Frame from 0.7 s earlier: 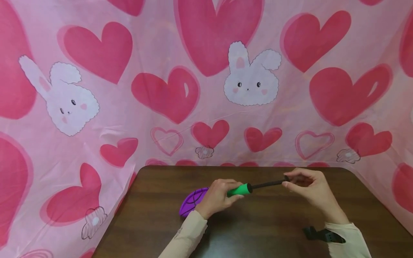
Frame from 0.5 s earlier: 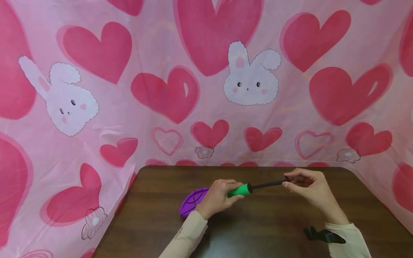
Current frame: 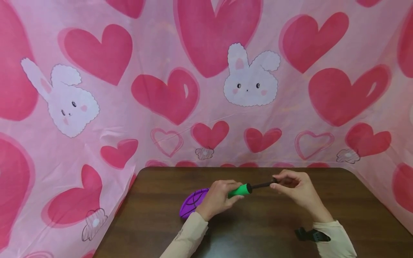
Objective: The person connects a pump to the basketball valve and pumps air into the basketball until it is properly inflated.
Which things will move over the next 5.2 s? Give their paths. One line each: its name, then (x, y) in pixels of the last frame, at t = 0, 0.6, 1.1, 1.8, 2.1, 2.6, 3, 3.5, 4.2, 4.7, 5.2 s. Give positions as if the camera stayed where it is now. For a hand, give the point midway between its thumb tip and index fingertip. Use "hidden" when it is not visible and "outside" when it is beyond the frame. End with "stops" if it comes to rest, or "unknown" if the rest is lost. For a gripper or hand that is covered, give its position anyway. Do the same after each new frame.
right hand: (273, 185) (255, 190) (256, 190) (283, 185) (285, 185) (274, 188) (255, 189) (253, 189) (270, 186) (286, 187) (270, 188)

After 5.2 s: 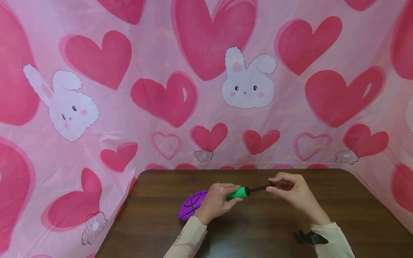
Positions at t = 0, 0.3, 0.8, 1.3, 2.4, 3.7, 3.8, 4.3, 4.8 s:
right hand: (269, 189) (254, 190) (252, 192) (257, 190) (278, 185) (253, 191) (255, 191) (279, 184) (276, 184)

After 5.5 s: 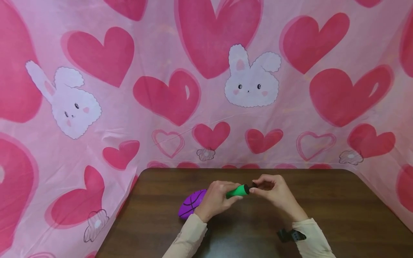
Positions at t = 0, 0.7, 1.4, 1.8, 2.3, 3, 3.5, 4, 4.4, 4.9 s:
right hand: (252, 189) (253, 190) (281, 186) (283, 186) (261, 188) (252, 191) (258, 188) (281, 182) (280, 183) (256, 187)

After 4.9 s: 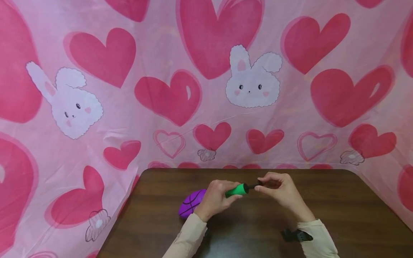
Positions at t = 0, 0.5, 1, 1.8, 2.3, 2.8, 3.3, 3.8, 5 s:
right hand: (257, 187) (252, 189) (261, 186) (281, 183) (264, 185) (250, 189) (261, 187) (279, 182) (251, 190)

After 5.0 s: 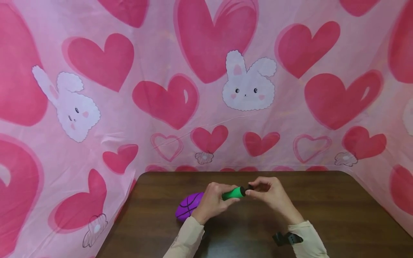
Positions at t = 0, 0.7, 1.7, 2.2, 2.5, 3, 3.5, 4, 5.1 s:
right hand: (248, 192) (266, 187) (256, 189) (247, 191) (251, 190) (275, 186) (270, 187) (247, 191) (272, 186)

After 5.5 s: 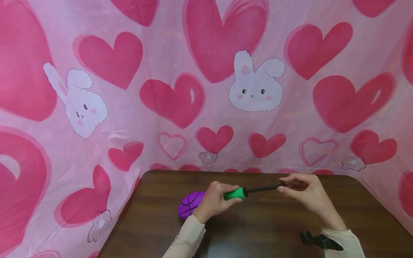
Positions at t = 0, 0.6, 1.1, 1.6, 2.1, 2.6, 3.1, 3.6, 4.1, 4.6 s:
right hand: (280, 188) (253, 194) (253, 194) (270, 192) (281, 190) (280, 191) (260, 194) (251, 195) (255, 194) (272, 190)

